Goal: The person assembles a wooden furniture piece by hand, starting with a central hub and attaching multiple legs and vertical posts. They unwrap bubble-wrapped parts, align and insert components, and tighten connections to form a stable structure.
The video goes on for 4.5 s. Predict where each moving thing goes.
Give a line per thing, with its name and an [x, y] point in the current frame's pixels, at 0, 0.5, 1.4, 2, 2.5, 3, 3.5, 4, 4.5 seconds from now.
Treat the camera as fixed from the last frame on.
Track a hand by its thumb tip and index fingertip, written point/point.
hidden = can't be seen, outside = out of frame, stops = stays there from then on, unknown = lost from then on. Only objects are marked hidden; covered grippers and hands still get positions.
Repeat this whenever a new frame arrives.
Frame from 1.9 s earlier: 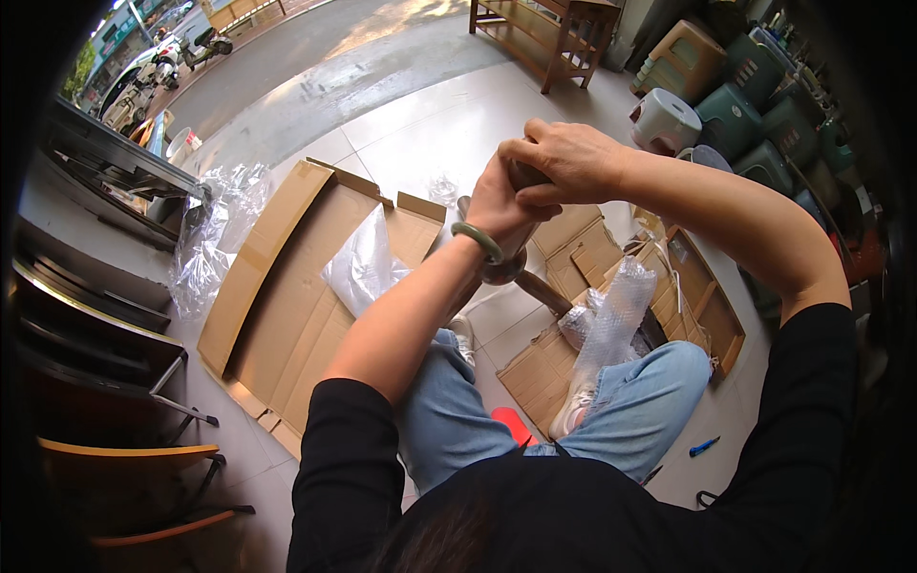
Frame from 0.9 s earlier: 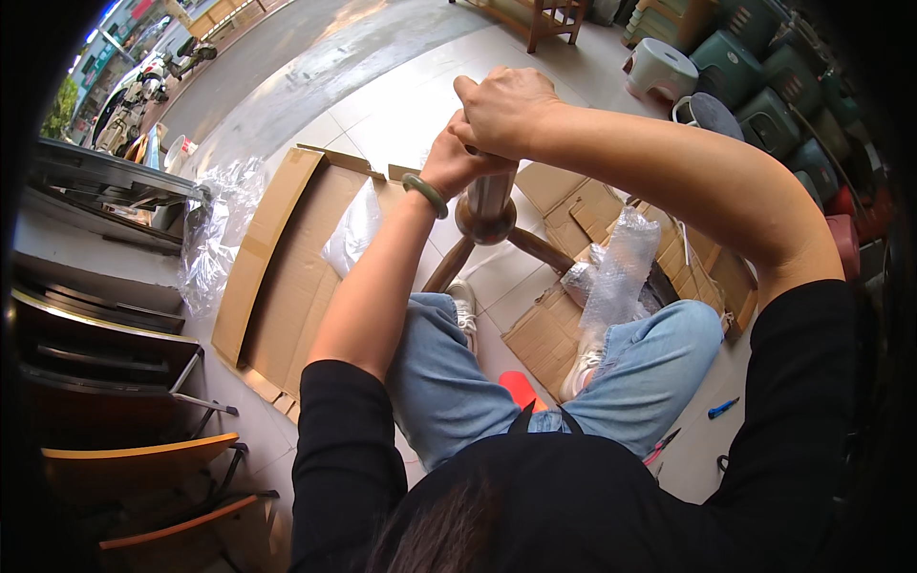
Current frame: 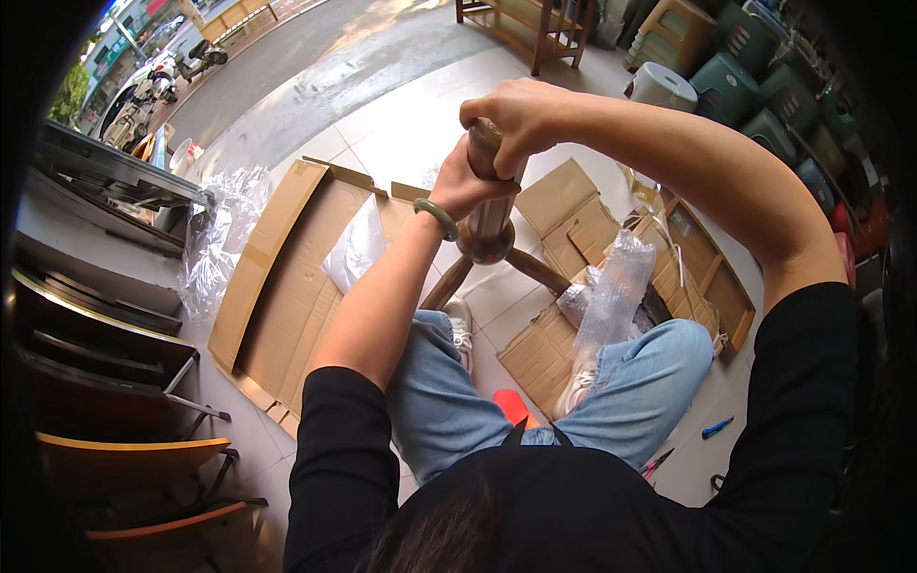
wooden post with three-legged base: [487, 215] [483, 219] [492, 220] [503, 212] [509, 212] [514, 212] [509, 214] [512, 207] [507, 205]
left hand: [517, 188]/[497, 141] [526, 180]/[495, 128] [526, 151]/[506, 118] [509, 156]/[461, 119] [480, 166]/[478, 119] [482, 168]/[492, 123] [504, 154]/[465, 116] [505, 160]/[482, 118] [500, 171]/[516, 129]
right hand: [497, 169]/[487, 128] [485, 165]/[508, 131] [478, 197]/[488, 146] [520, 199]/[530, 177] [539, 213]/[546, 184] [541, 226]/[545, 199] [539, 241]/[541, 213] [496, 201]/[467, 150] [452, 189]/[486, 148]

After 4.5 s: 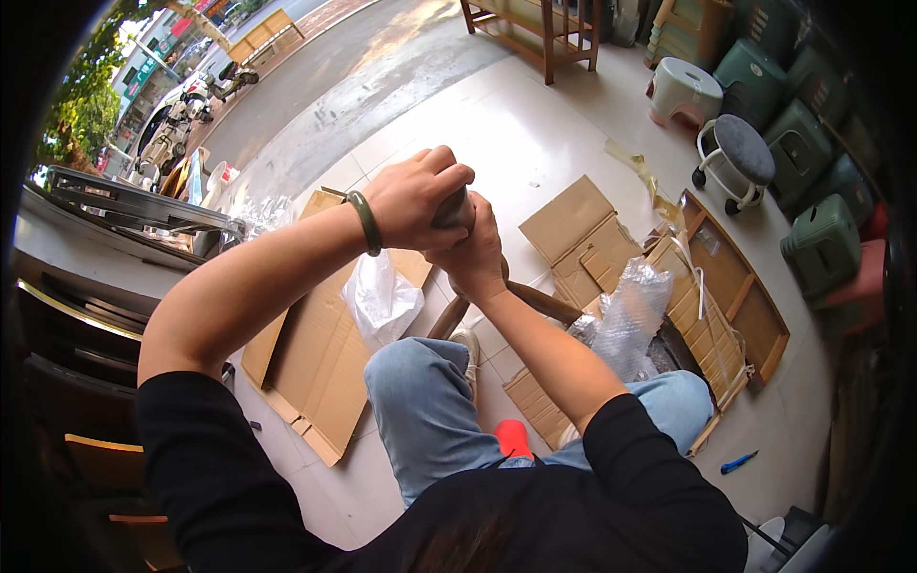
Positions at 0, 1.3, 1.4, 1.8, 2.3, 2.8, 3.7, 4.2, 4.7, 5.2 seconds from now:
wooden post with three-legged base: [473, 258] [460, 268] [456, 268] [458, 266] [455, 270] [454, 268] [455, 275] [451, 276] [450, 277] [461, 277]
left hand: [456, 227]/[469, 179] [473, 194]/[460, 167] [471, 203]/[466, 172] [480, 203]/[434, 169] [474, 214]/[450, 161] [476, 195]/[466, 160] [472, 184]/[461, 180] [472, 183]/[464, 180] [476, 189]/[460, 185] [472, 184]/[449, 166]
right hand: [423, 241]/[456, 194] [436, 244]/[445, 192] [425, 239]/[452, 190] [448, 246]/[442, 194] [435, 241]/[457, 189] [428, 232]/[445, 173] [434, 241]/[445, 200] [427, 244]/[446, 193] [422, 240]/[444, 193] [441, 239]/[435, 200]

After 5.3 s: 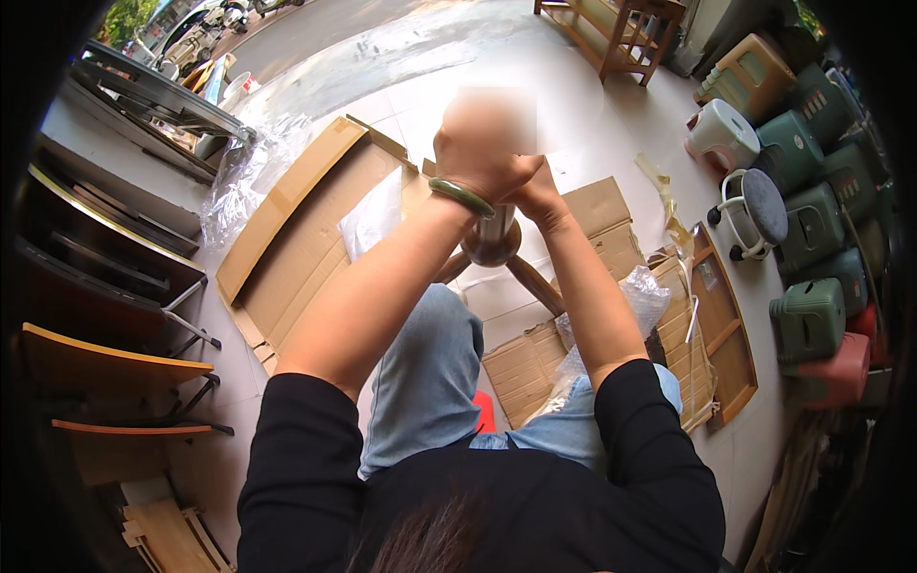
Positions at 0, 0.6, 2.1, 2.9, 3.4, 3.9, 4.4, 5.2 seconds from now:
wooden post with three-legged base: [493, 223] [491, 221] [490, 227] [488, 214] [483, 213] [475, 210] [484, 214] [489, 218]
flat bubble wrap sleeve: [639, 304] [639, 304] [639, 304] [628, 317] [616, 339] stops
small bubble-wrapped part: hidden hidden hidden [634, 382] [634, 382] [634, 382] [634, 382] [606, 383]
left hand: [532, 144]/[516, 119] [530, 142]/[514, 118] [512, 155]/[510, 110] [470, 98]/[462, 93] [454, 89]/[451, 89] [448, 77]/[447, 79] [456, 88]/[453, 89] [460, 90]/[458, 90]
right hand: [471, 190]/[482, 151] [462, 185]/[495, 139] [673, 315]/[681, 299] [567, 340]/[593, 332] [542, 370]/[541, 373] [583, 422]/[592, 418] [612, 372]/[630, 362] [597, 404]/[608, 392]

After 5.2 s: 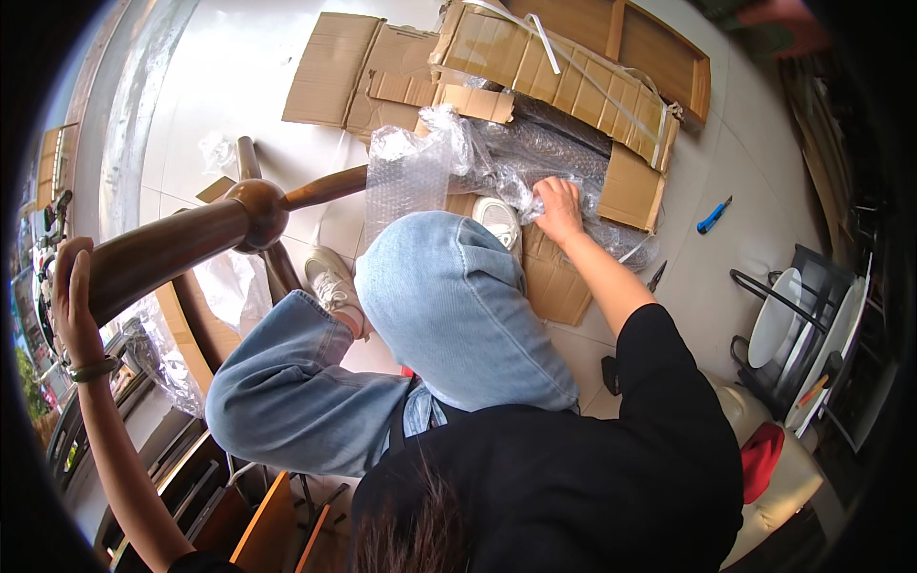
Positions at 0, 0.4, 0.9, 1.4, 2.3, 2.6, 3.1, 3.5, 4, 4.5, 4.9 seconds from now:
small bubble-wrapped part: [516, 189] [538, 110] [557, 135] stops
wooden post with ball end: [527, 193] [527, 193] [515, 184] [527, 219] [565, 232] [562, 212] [575, 221] [568, 210] [590, 182] [571, 189] [544, 199]
crumpled bubble wrap sleeve: [533, 196] [533, 196] [521, 185] [533, 221] [582, 249] [582, 240] [595, 253] [592, 250] [660, 212] [689, 218] [695, 236]
left hand: [76, 259]/[83, 244] [76, 259]/[82, 243] [75, 265]/[80, 248] [74, 260]/[80, 246] [73, 236]/[80, 219] [77, 221]/[82, 204] unknown
right hand: [537, 207]/[536, 187] [556, 128]/[555, 106] [543, 212]/[546, 183] [578, 275]/[585, 250] [616, 307]/[613, 289] [622, 274]/[618, 276] [641, 268]/[625, 276] [633, 279]/[621, 274] [751, 207]/[742, 173] [749, 216]/[747, 207] [766, 238]/[761, 239]

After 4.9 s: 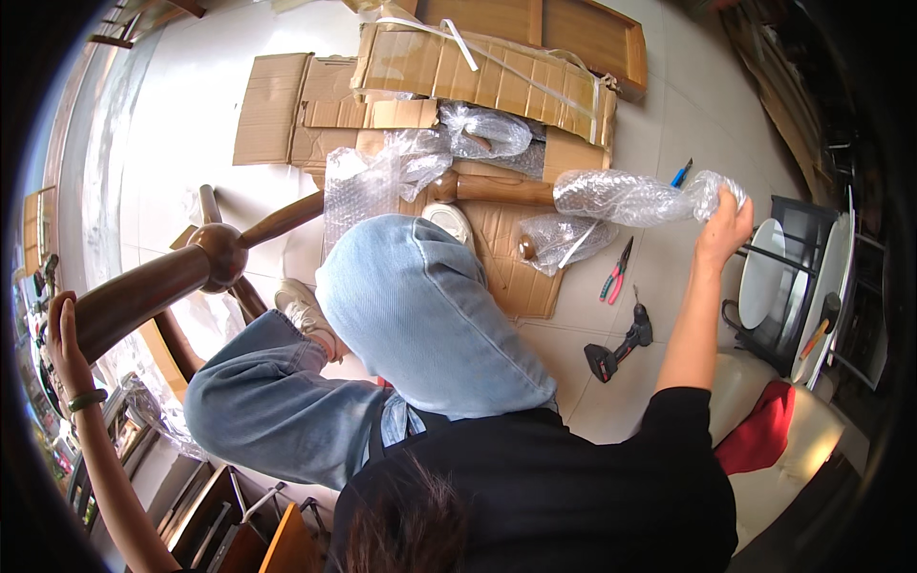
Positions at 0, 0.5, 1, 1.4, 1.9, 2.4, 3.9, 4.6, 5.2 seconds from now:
wooden post with three-legged base: [178, 274] [176, 277] [177, 278] [179, 281] [182, 287] stops
small bubble-wrapped part: [487, 132] [487, 132] [487, 132] [487, 132] [459, 106] [327, 147] stops
crumpled bubble wrap sleeve: [642, 199] [578, 200] [617, 241] [522, 212] stops
long bubble-wrapped wooden part: [513, 158] [513, 158] [513, 158] [513, 158] [513, 158] [513, 158] [513, 158] [435, 148] [453, 141]
left hand: [62, 307]/[67, 295] [59, 316]/[63, 300] [60, 317]/[64, 304] [64, 320]/[68, 306] [65, 339]/[68, 320] [68, 341]/[71, 325] [64, 338]/[68, 324] [63, 350]/[66, 330] [64, 350]/[66, 327]
right hand: [722, 186]/[718, 188] [573, 227]/[597, 189] [620, 241]/[617, 233] [475, 157]/[482, 165] [483, 126]/[503, 121] [461, 116]/[466, 115] [520, 182]/[535, 149] [453, 165]/[439, 127] [490, 137]/[491, 105]

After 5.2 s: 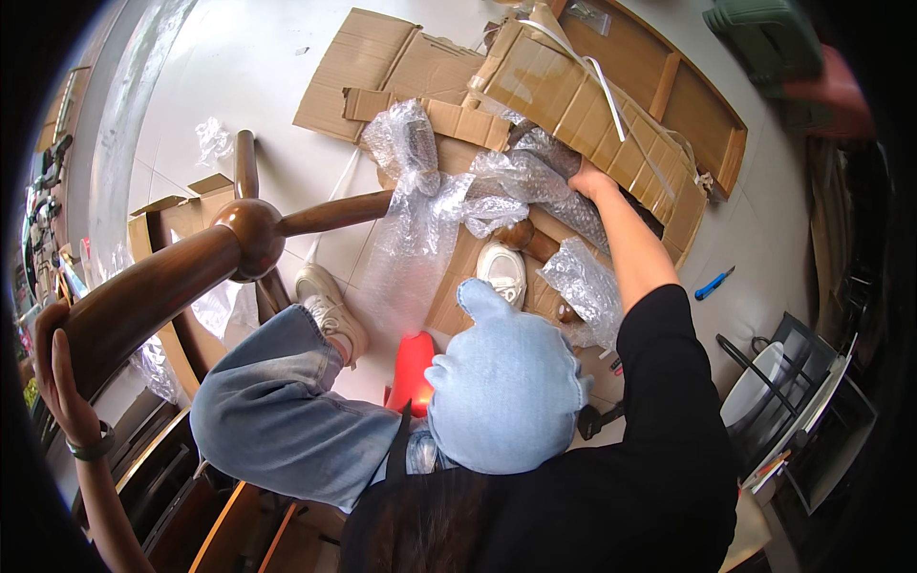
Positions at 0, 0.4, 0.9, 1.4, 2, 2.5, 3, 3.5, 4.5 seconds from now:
wooden post with three-legged base: [201, 262] [199, 250] [181, 290] stops
wooden post with ball end and bolt: [559, 158] [607, 210] [732, 248] [537, 237] [583, 108] [602, 123] [516, 299] [425, 258] [263, 469]
long bubble wrap sleeve: [553, 153] [607, 182] [713, 249] [512, 245] [483, 225] [515, 271] [501, 318] [411, 329] [422, 277]
left hand: [53, 342]/[55, 307] [61, 289]/[65, 271] [159, 312]/[96, 314] [258, 410]/[350, 349] [228, 321]/[241, 312] [300, 435]/[300, 433] [419, 422]/[422, 331] [438, 384]/[432, 309] [318, 517]/[169, 433]
right hand: [571, 186]/[581, 151] [597, 230]/[622, 198] [879, 306]/[877, 210] [803, 98]/[745, 23] [840, 147]/[783, 49] [844, 167]/[806, 75] [810, 124]/[702, 19] [391, 376]/[380, 292] [460, 335]/[472, 299]

